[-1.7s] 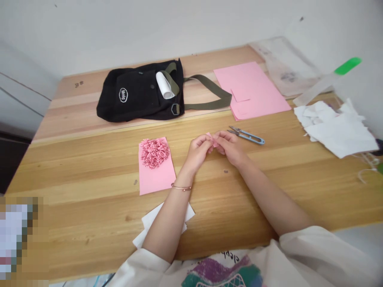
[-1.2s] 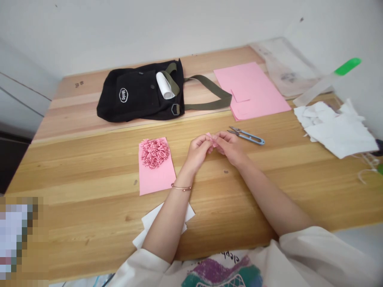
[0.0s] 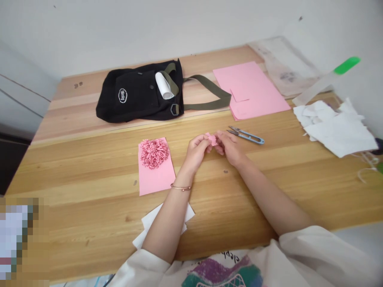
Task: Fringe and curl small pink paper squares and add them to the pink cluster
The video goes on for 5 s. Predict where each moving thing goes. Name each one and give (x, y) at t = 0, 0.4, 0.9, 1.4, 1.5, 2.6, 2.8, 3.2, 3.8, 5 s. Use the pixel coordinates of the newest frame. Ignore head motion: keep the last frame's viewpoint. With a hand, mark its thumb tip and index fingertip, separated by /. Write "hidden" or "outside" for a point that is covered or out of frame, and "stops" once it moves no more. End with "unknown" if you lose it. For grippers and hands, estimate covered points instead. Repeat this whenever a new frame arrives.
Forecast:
right hand: (215, 131)/(216, 145) (213, 133)/(215, 145) (211, 136)/(213, 145) (213, 133)/(216, 144) (213, 132)/(216, 144) (211, 135)/(214, 145) (211, 135)/(214, 146) (210, 137)/(214, 147) (210, 136)/(213, 145) (211, 134)/(215, 145)

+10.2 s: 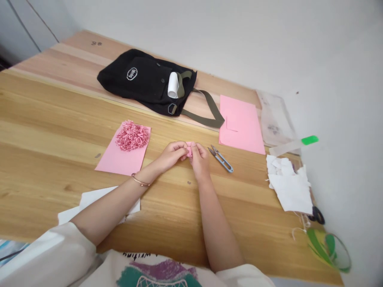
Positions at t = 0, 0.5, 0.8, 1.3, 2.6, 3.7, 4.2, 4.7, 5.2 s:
left hand: (189, 151)/(185, 156) (189, 151)/(184, 157) (189, 151)/(185, 156) (188, 151)/(185, 156) (188, 152)/(185, 156) (188, 147)/(185, 150) stops

